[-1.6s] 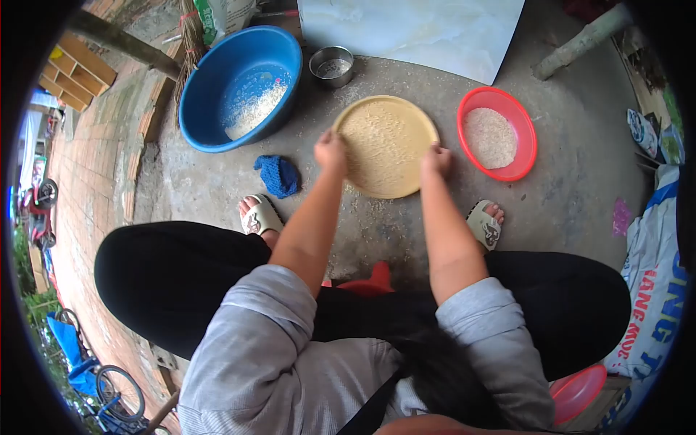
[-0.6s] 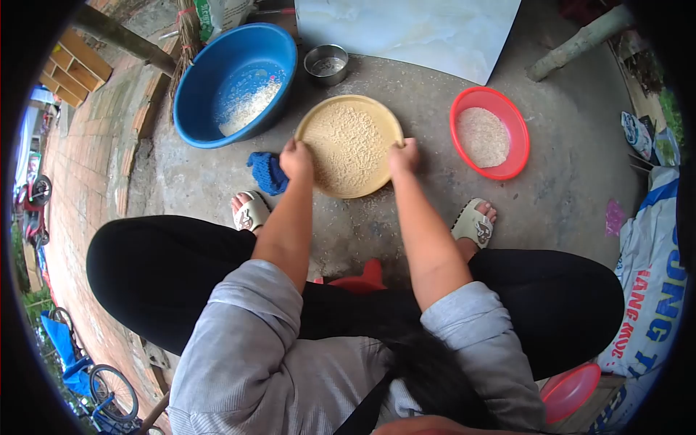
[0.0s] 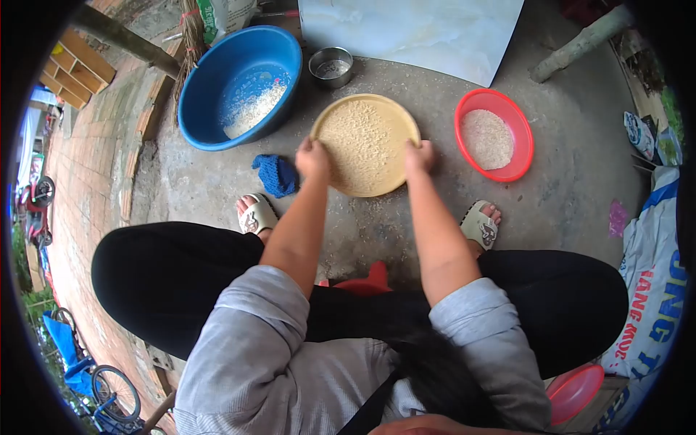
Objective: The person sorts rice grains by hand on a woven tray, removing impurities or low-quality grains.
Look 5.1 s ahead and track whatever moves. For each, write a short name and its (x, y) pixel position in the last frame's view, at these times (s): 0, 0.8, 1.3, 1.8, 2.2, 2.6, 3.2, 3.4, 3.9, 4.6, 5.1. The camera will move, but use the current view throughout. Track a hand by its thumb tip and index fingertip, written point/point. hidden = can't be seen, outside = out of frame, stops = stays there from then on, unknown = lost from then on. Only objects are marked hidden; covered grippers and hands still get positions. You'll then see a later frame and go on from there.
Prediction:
round woven tray: (365, 145) (384, 141) (377, 137) (371, 141) stops
left hand: (316, 142)/(310, 140) (335, 133)/(328, 127) (326, 133)/(320, 127) (324, 142)/(316, 137) (330, 139)/(320, 128) (371, 129)/(360, 108) (373, 159)/(375, 152) (369, 158)/(370, 154) (378, 136)/(372, 114) (384, 159)/(385, 155) (382, 153)/(378, 127)
right hand: (407, 140)/(415, 144) (430, 149)/(437, 154) (424, 144)/(429, 146) (415, 149)/(425, 144) (396, 143)/(400, 124) (391, 147)/(395, 131) (389, 143)/(396, 130) (385, 139)/(392, 130) (403, 134)/(389, 135) (414, 139)/(403, 139) (402, 139)/(391, 142)

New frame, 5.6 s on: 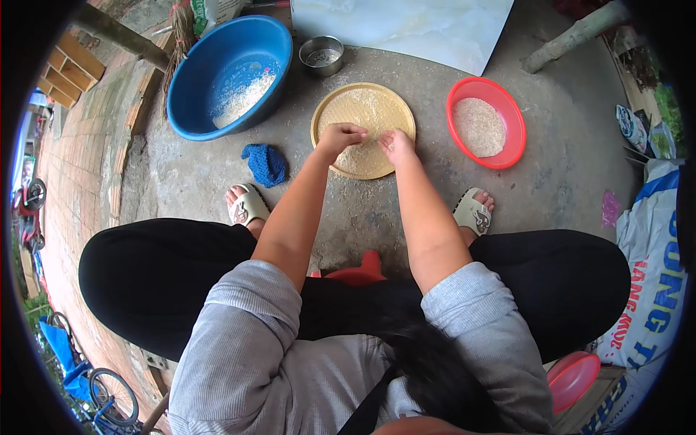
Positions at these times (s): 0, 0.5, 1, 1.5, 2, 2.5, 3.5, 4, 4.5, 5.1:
left hand: (364, 138)/(363, 130) (352, 151)/(351, 144) (360, 161)/(364, 142) (367, 125)/(363, 109) (362, 127)/(361, 126) (378, 157)/(379, 147) (376, 131)/(377, 128) (375, 152)/(378, 141) (387, 125)/(385, 118) (344, 109)/(352, 112)
right hand: (399, 127)/(387, 131) (399, 128)/(389, 134) (400, 129)/(394, 135) (389, 125)/(384, 131) (391, 125)/(380, 133) (409, 128)/(402, 131) (397, 125)/(389, 126) (403, 126)/(394, 132) (390, 122)/(378, 128) (334, 117)/(340, 122)

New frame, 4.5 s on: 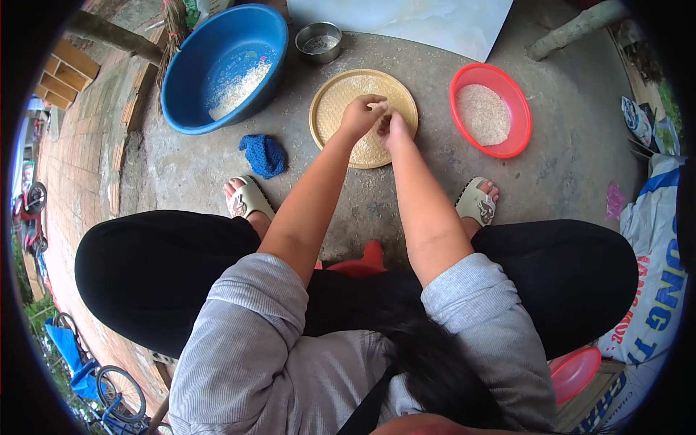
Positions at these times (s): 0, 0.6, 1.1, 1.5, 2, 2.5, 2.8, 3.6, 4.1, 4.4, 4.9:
round woven tray: (363, 119) (363, 119) (363, 119) (363, 119) (363, 119) (363, 119) (363, 119) (389, 81) outside outside outside
left hand: (388, 113)/(386, 105) (343, 96)/(352, 99) (267, 60)/(272, 72) (223, 56)/(221, 60) (343, 87)/(342, 77) (383, 89)/(375, 71) (410, 129)/(413, 106) (332, 56)/(327, 52) outside outside outside
right hand: (391, 109)/(379, 115) (333, 105)/(339, 110) (360, 111)/(373, 91) (358, 106)/(372, 89) (365, 107)/(376, 91) (402, 93)/(400, 88) (428, 115)/(432, 112) (446, 84)/(456, 90) unknown

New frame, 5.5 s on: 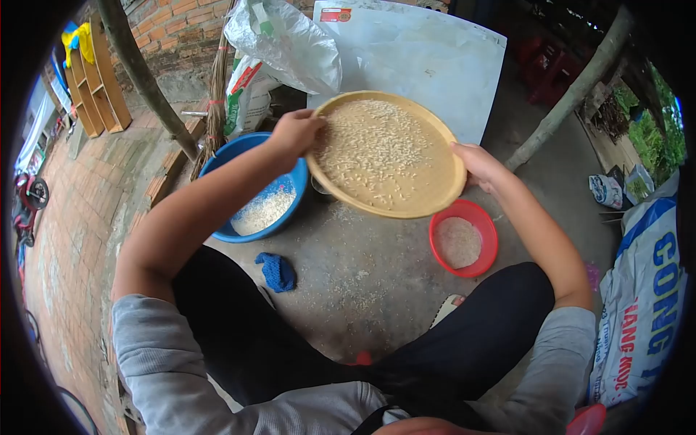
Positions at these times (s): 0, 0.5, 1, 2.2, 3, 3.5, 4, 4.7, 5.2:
round woven tray: (386, 153) (380, 155) (355, 164) (361, 166) (370, 161) (381, 160) (347, 159) (439, 190) (438, 178)
left hand: (324, 119)/(329, 120) (319, 121)/(324, 117) (306, 132)/(311, 131) (307, 141)/(305, 138) (323, 146)/(307, 145) (333, 136)/(318, 146) (287, 116)/(295, 129) (372, 151)/(370, 158) (392, 132)/(394, 143)
right hand: (447, 146)/(439, 159) (451, 147)/(444, 159) (430, 158)/(429, 180) (418, 164)/(421, 171) (430, 150)/(429, 161) (441, 147)/(436, 157) (440, 155)/(434, 167) (510, 189)/(504, 195) (516, 194)/(509, 205)

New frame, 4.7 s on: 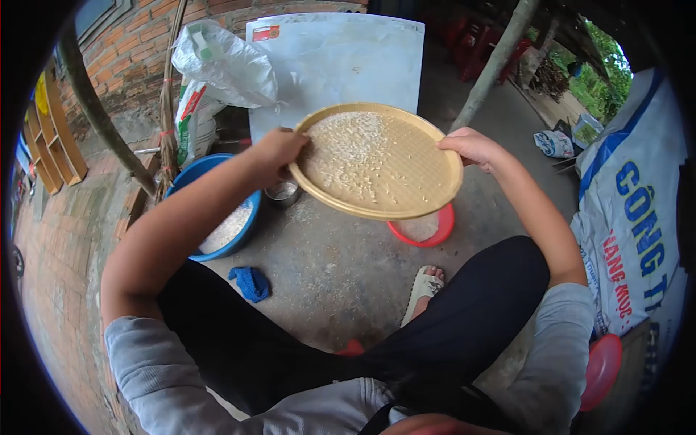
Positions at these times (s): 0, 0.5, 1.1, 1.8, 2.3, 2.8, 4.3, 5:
round woven tray: (375, 160) (373, 151) (390, 149) (353, 146) (305, 169) (257, 165) (211, 169) (331, 173)
left hand: (309, 136)/(309, 145) (325, 120)/(328, 130) (331, 125)/(333, 129) (292, 128)/(295, 129) (245, 146)/(250, 154) (203, 148)/(210, 154) (175, 189)/(178, 178) (283, 166)/(284, 167)
right hand: (438, 143)/(435, 151) (444, 146)/(442, 158) (436, 136)/(433, 148) (412, 132)/(407, 141) (368, 153)/(367, 166) (312, 138)/(317, 147) (249, 153)/(247, 150) (369, 147)/(370, 147)

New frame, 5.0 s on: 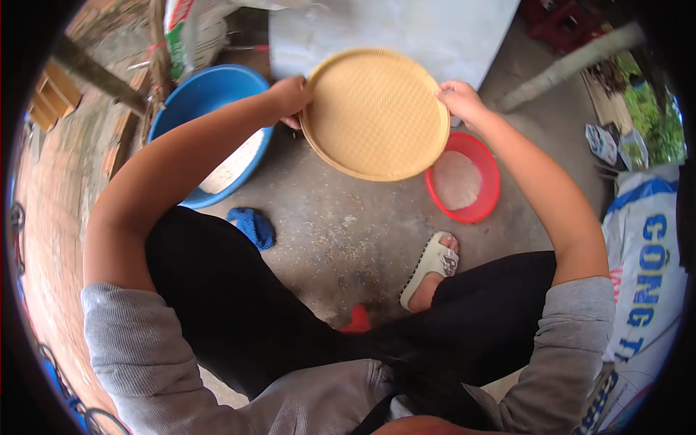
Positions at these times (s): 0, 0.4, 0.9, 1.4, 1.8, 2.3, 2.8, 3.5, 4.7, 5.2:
round woven tray: (375, 114) (377, 183) (358, 170) (349, 178) stops
red plastic basin: (462, 178) (459, 177) (457, 178) (432, 160) (434, 162) (328, 122) (311, 116) (338, 132) (315, 92) (339, 78)
left hand: (310, 97)/(311, 97) (343, 145)/(346, 143) (325, 153)/(326, 143) (334, 144)/(325, 138) (332, 119)/(317, 128) (286, 135)/(287, 130) (262, 126)/(261, 90) (300, 132)/(302, 103) (269, 111)/(262, 86) (281, 97)/(291, 110)
right hand: (434, 91)/(434, 90) (455, 223)/(460, 210) (439, 214)/(438, 203) (393, 163)/(403, 155) (392, 160)/(399, 149) (292, 190)/(286, 168) (329, 170)/(334, 142) (332, 167)/(340, 148) (353, 198)/(359, 165) (360, 169)/(377, 151)

